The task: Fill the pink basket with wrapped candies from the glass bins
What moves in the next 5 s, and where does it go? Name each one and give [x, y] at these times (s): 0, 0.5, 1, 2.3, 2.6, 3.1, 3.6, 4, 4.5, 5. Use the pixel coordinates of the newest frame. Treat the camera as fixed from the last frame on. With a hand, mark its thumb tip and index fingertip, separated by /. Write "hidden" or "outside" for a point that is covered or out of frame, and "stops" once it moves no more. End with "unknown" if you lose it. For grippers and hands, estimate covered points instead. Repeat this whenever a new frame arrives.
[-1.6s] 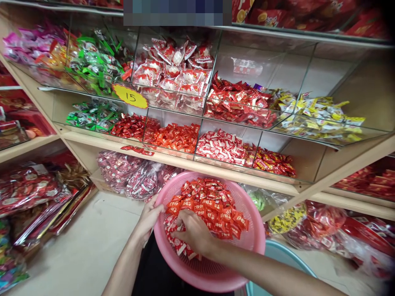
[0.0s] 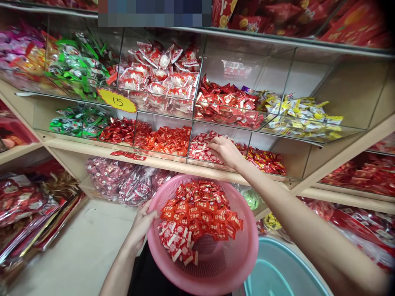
right hand: [210, 150]/[207, 149] [180, 213]/[177, 212] [161, 239]/[161, 225] [195, 152]/[199, 148] [201, 148]/[203, 145] [179, 221]/[176, 210] [181, 233]/[176, 226] [181, 238]/[181, 232] [176, 237]/[180, 229] [211, 145]/[213, 145]

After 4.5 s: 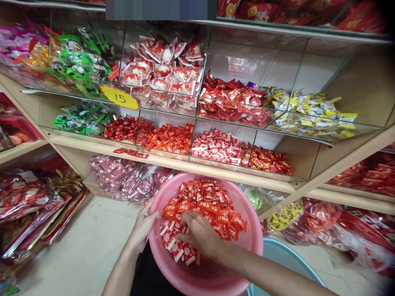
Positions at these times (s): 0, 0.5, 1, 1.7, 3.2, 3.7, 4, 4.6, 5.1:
pink plastic basket: [206, 234] [204, 229] stops
red and white wrapped candy: hidden [218, 141] [218, 144] [228, 143] [217, 149] [214, 152] [215, 151] [223, 150] hidden
left hand: [161, 215]/[162, 194] [161, 213]/[162, 193] [161, 212]/[160, 193] [161, 207]/[161, 190] [163, 198]/[162, 191] stops
right hand: [178, 235]/[182, 227] [214, 143]/[217, 143] [211, 147]/[216, 146] [219, 143]/[223, 143] [211, 152]/[210, 149] [209, 156]/[209, 152] [210, 154]/[210, 150] [213, 154]/[212, 149] [177, 218]/[173, 203]

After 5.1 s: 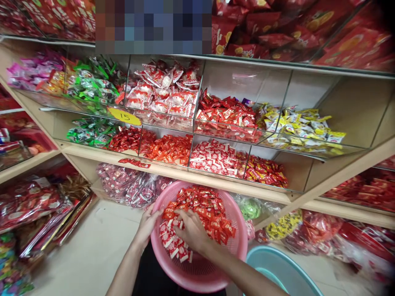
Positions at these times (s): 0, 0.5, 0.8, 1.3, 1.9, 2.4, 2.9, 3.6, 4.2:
right hand: [175, 227]/[173, 212] [176, 233]/[172, 220] [177, 235]/[173, 230] [213, 170]/[211, 165] [217, 171]/[215, 168] [173, 216]/[170, 216] [173, 219]/[170, 220] [172, 218]/[166, 217] [170, 211]/[165, 211]

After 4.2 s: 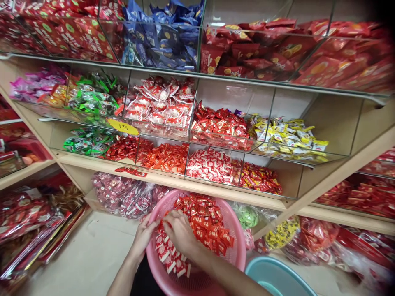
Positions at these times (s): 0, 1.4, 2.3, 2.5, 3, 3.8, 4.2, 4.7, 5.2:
right hand: [166, 222]/[162, 222] [187, 210]/[185, 210] [185, 270]/[180, 266] [184, 272]/[177, 269] [184, 266]/[177, 262] [222, 188]/[221, 189] [222, 178]/[227, 174] [228, 178]/[227, 176] [229, 176]/[233, 180]

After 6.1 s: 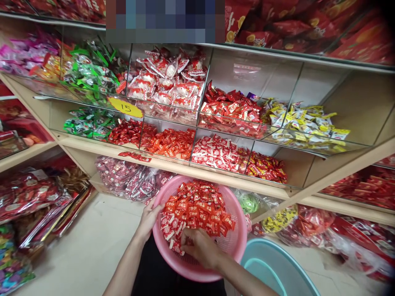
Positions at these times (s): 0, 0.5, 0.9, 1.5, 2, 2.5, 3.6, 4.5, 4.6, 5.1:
right hand: [184, 248]/[184, 250] [183, 244]/[180, 245] [185, 246]/[181, 244] [207, 182]/[207, 184] [208, 158]/[212, 154] [210, 168]/[213, 167] [188, 252]/[181, 247] [222, 166]/[218, 163] [223, 164]/[218, 162] [222, 163]/[217, 158]

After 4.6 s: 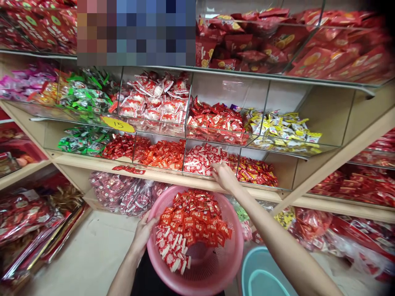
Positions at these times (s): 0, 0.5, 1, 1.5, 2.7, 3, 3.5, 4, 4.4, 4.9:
right hand: [214, 172]/[210, 171] [212, 172]/[208, 167] [183, 242]/[182, 242] [181, 241]/[174, 241] [179, 249]/[174, 249] [177, 246]/[178, 244] [219, 172]/[219, 171] [218, 172]/[217, 173] [218, 173]/[213, 172] [215, 173]/[213, 175]

